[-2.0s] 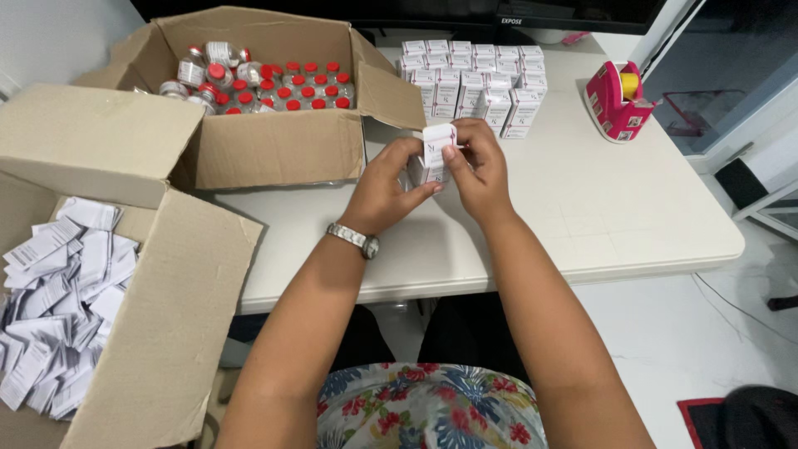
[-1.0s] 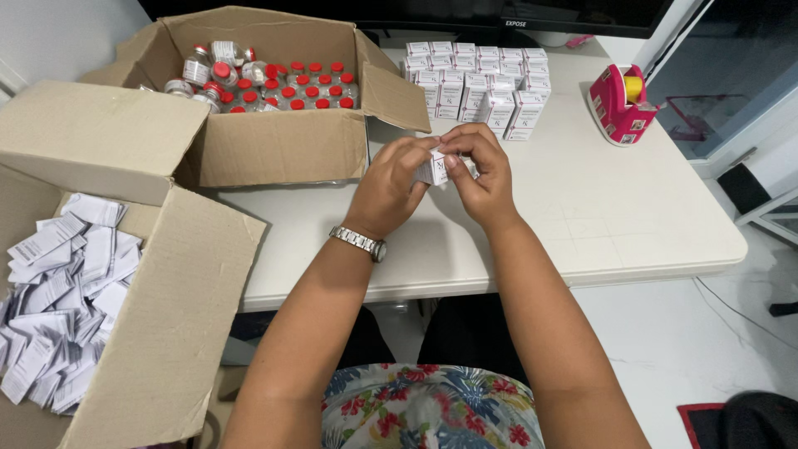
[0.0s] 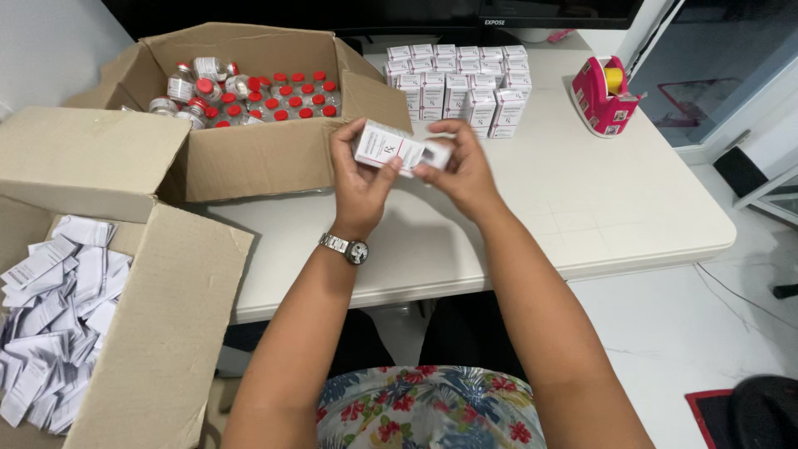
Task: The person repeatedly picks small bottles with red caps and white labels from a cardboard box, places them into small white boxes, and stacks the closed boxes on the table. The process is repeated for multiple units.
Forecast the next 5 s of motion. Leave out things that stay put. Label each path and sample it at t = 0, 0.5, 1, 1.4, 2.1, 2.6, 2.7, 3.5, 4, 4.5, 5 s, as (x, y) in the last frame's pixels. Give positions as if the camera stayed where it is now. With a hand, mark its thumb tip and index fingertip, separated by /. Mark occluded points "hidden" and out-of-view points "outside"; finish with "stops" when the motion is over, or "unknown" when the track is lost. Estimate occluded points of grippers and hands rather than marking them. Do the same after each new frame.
small white medicine box: (394, 148) (420, 177) (419, 176) (417, 158) (409, 136) (411, 156) (415, 167) (425, 180) (410, 178) (400, 172) (401, 148)
left hand: (396, 159)/(363, 122) (422, 188)/(417, 153) (418, 188)/(409, 153) (414, 168)/(390, 147) (400, 157)/(353, 111) (400, 164)/(372, 136) (405, 164)/(390, 144) (411, 179)/(424, 160) (409, 174)/(394, 138) (390, 153)/(403, 133) (369, 137)/(382, 135)
right hand: (417, 171)/(435, 127) (439, 159)/(435, 128) (467, 141)/(467, 112) (446, 144)/(447, 118) (433, 158)/(453, 126) (407, 183)/(421, 145) (407, 184)/(424, 151) (457, 139)/(447, 135) (426, 161)/(428, 157) (403, 186)/(402, 145) (416, 167)/(429, 135)

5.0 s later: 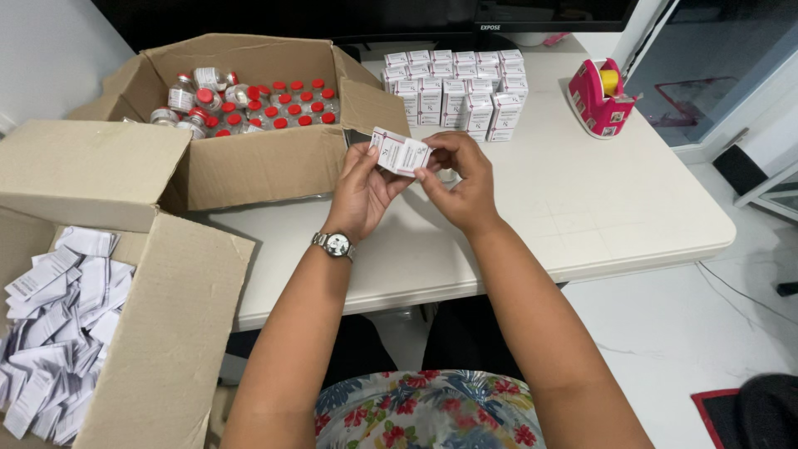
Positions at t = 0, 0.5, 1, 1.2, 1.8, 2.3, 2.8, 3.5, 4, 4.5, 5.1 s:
small white medicine box: (400, 153) (407, 176) (416, 178) (415, 183) (426, 178) (431, 193) (420, 185) (418, 190) (398, 154) (394, 151) (415, 185)
red-capped glass bottle: (449, 154) (449, 154) (449, 154) (449, 154) (449, 154) (449, 154) (465, 140) (425, 162) (401, 186) (398, 177) (432, 154)
left hand: (369, 143)/(382, 140) (385, 151)/(396, 157) (416, 198)/(416, 154) (407, 195)/(415, 158) (427, 205)/(423, 157) (437, 228)/(441, 182) (436, 222)/(407, 175) (435, 216)/(414, 162) (417, 191)/(398, 146) (414, 187)/(388, 149) (431, 206)/(402, 162)
right hand: (416, 171)/(429, 140) (411, 193)/(414, 158) (433, 174)/(426, 154) (429, 186)/(427, 164) (458, 158)/(458, 138) (454, 149)/(465, 141) (458, 152)/(474, 120) (451, 168)/(443, 142) (430, 176)/(406, 156) (395, 195)/(400, 157) (434, 166)/(444, 134)

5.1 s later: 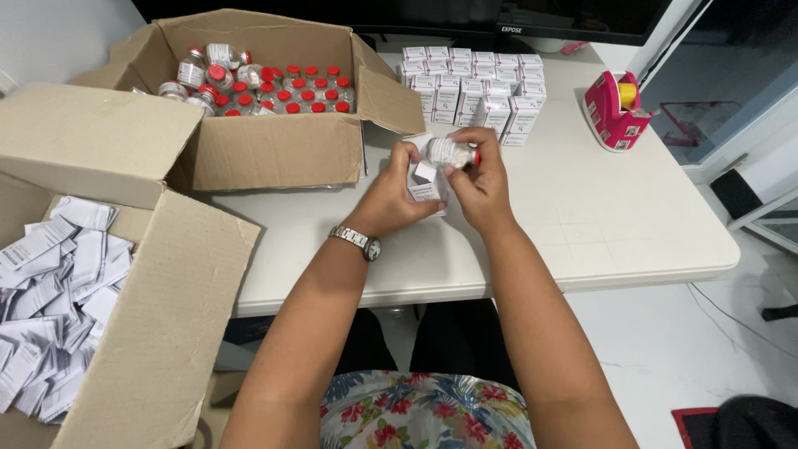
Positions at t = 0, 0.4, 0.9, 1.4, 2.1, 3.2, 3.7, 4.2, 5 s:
red-capped glass bottle: (451, 153) (436, 155) (463, 154) (446, 168) (445, 168) (460, 187) (458, 184) (461, 188) (450, 182)
folded paper leaflet: (492, 191) (492, 191) hidden hidden (485, 171) (481, 154) (470, 155) (471, 154) (467, 148)
left hand: (439, 205)/(415, 158) (441, 212)/(425, 149) (434, 207)/(424, 165) (440, 192)/(430, 161) (440, 189)/(429, 159) (447, 206)/(444, 168) (448, 206)/(438, 167) stops
right hand: (447, 165)/(461, 134) (445, 165)/(457, 139) (466, 162)/(481, 132) (443, 184)/(446, 146) (480, 176)/(493, 164) (479, 155)/(499, 131) (474, 159)/(469, 143) (467, 158)/(465, 143) (461, 164)/(476, 138)

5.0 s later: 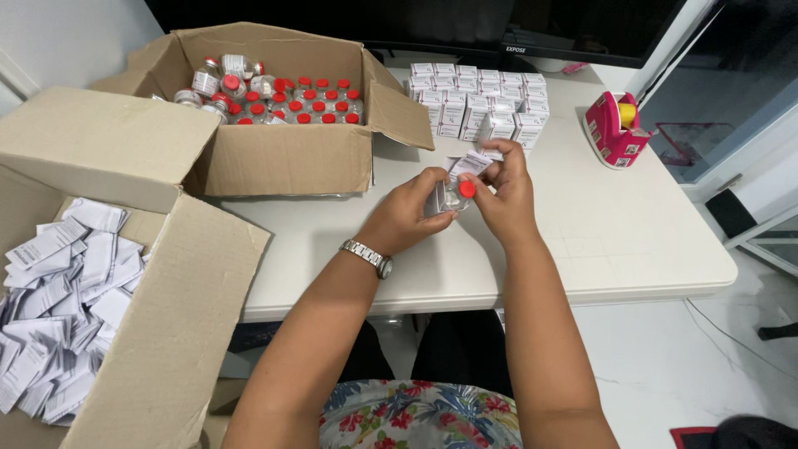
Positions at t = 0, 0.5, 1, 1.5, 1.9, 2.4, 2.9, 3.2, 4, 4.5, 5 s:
red-capped glass bottle: (456, 195) (451, 182) (457, 191) (458, 198) (452, 185) (455, 188) (448, 193) (446, 195) (438, 186) (442, 189) hidden
folded paper leaflet: (475, 162) (493, 159) (475, 171) (457, 179) (459, 155) (454, 164) (448, 175) hidden hidden hidden hidden
left hand: (456, 215)/(444, 177) (443, 202)/(439, 164) (447, 212)/(445, 175) (449, 216)/(449, 182) (450, 207)/(440, 172) (452, 210)/(443, 175) (452, 214)/(437, 174) (452, 214)/(434, 163) (446, 205)/(432, 156) (446, 205)/(439, 173) (443, 198)/(426, 158)
right hand: (467, 178)/(481, 152) (490, 165)/(505, 150) (481, 172)/(474, 167) (470, 185)/(453, 173) (462, 164)/(458, 149) (458, 162)/(452, 153) (458, 179)/(448, 173) (447, 184)/(448, 167) (470, 183)/(441, 176) (470, 159)/(465, 136) (443, 177)/(426, 165)

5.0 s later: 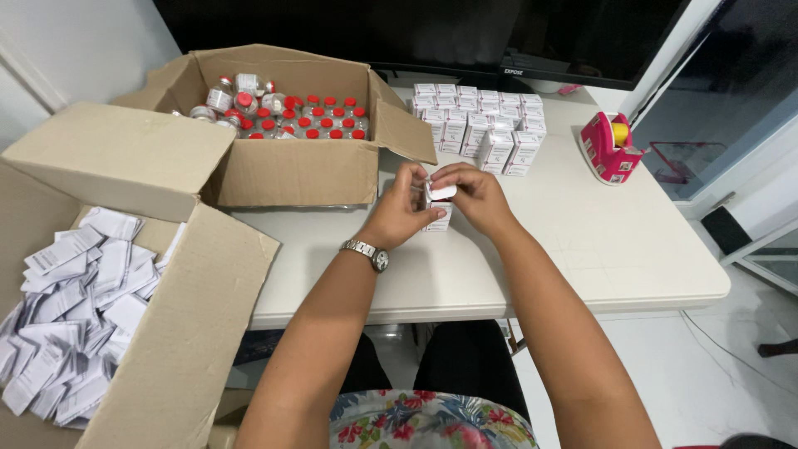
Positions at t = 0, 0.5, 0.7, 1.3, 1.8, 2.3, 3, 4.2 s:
small white medicine box: (438, 207) (436, 207) (436, 208) (442, 205) (457, 175) (464, 145) stops
left hand: (445, 211)/(429, 173) (444, 213)/(434, 177) (444, 213)/(439, 187) (450, 214)/(432, 191) (429, 213)/(426, 174) (440, 220)/(443, 197) (455, 236)/(460, 229) (393, 202)/(397, 192)
right hand: (445, 191)/(429, 180) (442, 199)/(437, 192) (442, 201)/(444, 195) (448, 213)/(463, 175) (458, 180)/(467, 165) (460, 119)/(468, 90) (238, 110)/(218, 95) (455, 197)/(466, 186)

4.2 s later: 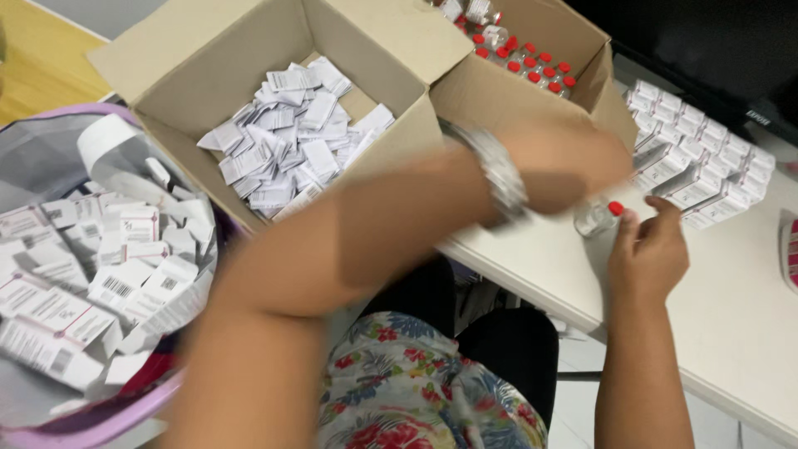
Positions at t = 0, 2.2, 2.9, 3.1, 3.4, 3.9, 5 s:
folded paper leaflet: hidden (741, 225) (735, 214) hidden hidden hidden (704, 248)
small white medicine box: hidden (545, 165) (642, 193) (637, 203) (630, 217) (642, 219) (649, 233)
left hand: (589, 183)/(594, 176) (597, 124)/(622, 81) (650, 174)/(641, 157) (639, 188)/(632, 165) (636, 195)/(631, 175) (642, 229)/(647, 170) (637, 223)/(665, 188)
right hand: (625, 211)/(643, 207) (690, 207)/(715, 197) (706, 208)/(725, 199) (655, 218)/(658, 214) (636, 230)/(654, 198) (631, 235)/(666, 197) (694, 234)/(685, 226)

